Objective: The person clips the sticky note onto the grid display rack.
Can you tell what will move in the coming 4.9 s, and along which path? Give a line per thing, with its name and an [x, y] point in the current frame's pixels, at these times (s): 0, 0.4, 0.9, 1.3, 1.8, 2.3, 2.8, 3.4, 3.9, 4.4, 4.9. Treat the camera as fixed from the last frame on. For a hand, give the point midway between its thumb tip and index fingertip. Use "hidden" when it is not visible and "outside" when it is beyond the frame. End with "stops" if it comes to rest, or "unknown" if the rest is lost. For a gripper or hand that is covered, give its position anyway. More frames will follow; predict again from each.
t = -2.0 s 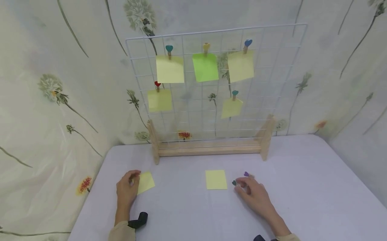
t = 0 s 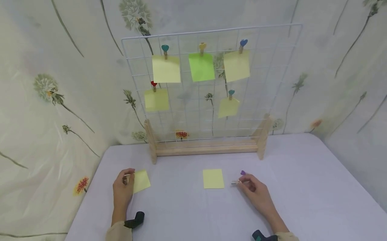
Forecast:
yellow sticky note: [141, 181] [140, 182] [144, 183] [153, 182] [165, 176] [172, 159] [175, 151] [175, 138] [174, 135] stops
dark green heart clothespin: [236, 182] [236, 183] [235, 183] [235, 183] [236, 184] [236, 183] [236, 183] [233, 181] [226, 173] [215, 153] [205, 146]
left hand: [143, 170] [144, 170] [146, 170] [156, 168] [169, 162] [175, 147] [177, 139] [178, 127] stops
right hand: [245, 179] [245, 179] [244, 179] [244, 180] [245, 179] [245, 178] [246, 179] [243, 177] [237, 169] [226, 151] [215, 145]

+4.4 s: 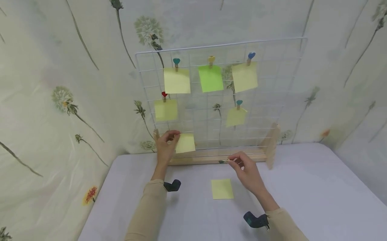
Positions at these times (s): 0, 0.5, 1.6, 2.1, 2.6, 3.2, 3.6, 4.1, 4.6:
dark green heart clothespin: [224, 161] [214, 155] [208, 159] [209, 152] [198, 146] [195, 136] [189, 131] [188, 129] [187, 129]
right hand: [235, 159] [223, 153] [211, 157] [213, 150] [207, 143] [204, 134] [197, 130] [196, 127] [194, 127]

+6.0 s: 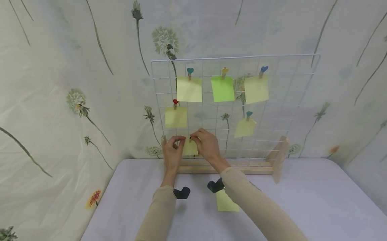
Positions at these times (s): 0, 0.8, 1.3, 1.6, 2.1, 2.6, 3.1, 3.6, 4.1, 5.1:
left hand: [192, 138] [192, 138] [192, 138] [192, 139] [190, 143] [190, 151] [196, 164] [207, 174] [219, 182] [228, 191]
right hand: [198, 136] [199, 135] [199, 136] [201, 137] [203, 145] [213, 156] [224, 163] [234, 171] [245, 176] [260, 181]

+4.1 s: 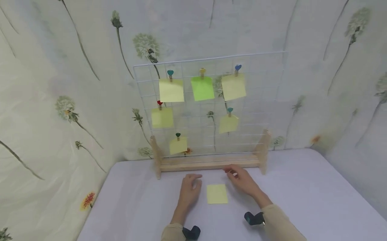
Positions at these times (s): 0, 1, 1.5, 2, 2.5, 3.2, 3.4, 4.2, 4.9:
left hand: [208, 177] [217, 185] [217, 185] [217, 185] [215, 186] stops
right hand: [232, 170] [247, 173] [251, 178] [254, 180] [254, 181] [253, 184] [253, 184] [251, 185] [255, 182]

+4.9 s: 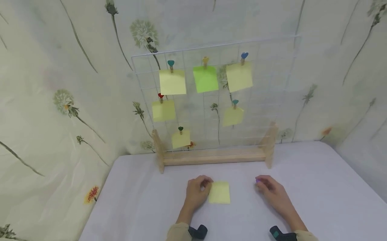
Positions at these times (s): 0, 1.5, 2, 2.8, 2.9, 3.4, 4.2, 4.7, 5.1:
yellow sticky note: [220, 193] [234, 176] [244, 162] [256, 137] [257, 134] [262, 122] [266, 109] stops
purple heart clothespin: [257, 181] [255, 184] [261, 177] [275, 161] [276, 157] [277, 142] [281, 123] [279, 112] [279, 105]
left hand: [218, 180] [232, 166] [241, 153] [255, 129] [255, 126] [259, 115] [265, 102] stops
right hand: [261, 178] [260, 180] [270, 174] [284, 159] [284, 156] [286, 142] [289, 122] [287, 110] [286, 103]

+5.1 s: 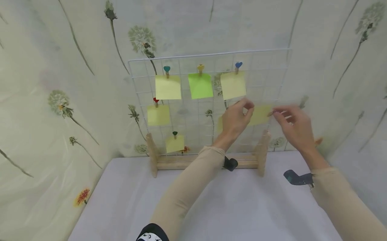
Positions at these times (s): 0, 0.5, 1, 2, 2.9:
purple heart clothespin: [272, 113] [272, 106] [270, 100] [265, 98] [263, 99]
right hand: [279, 112] [279, 105] [278, 98] [272, 95] [270, 96]

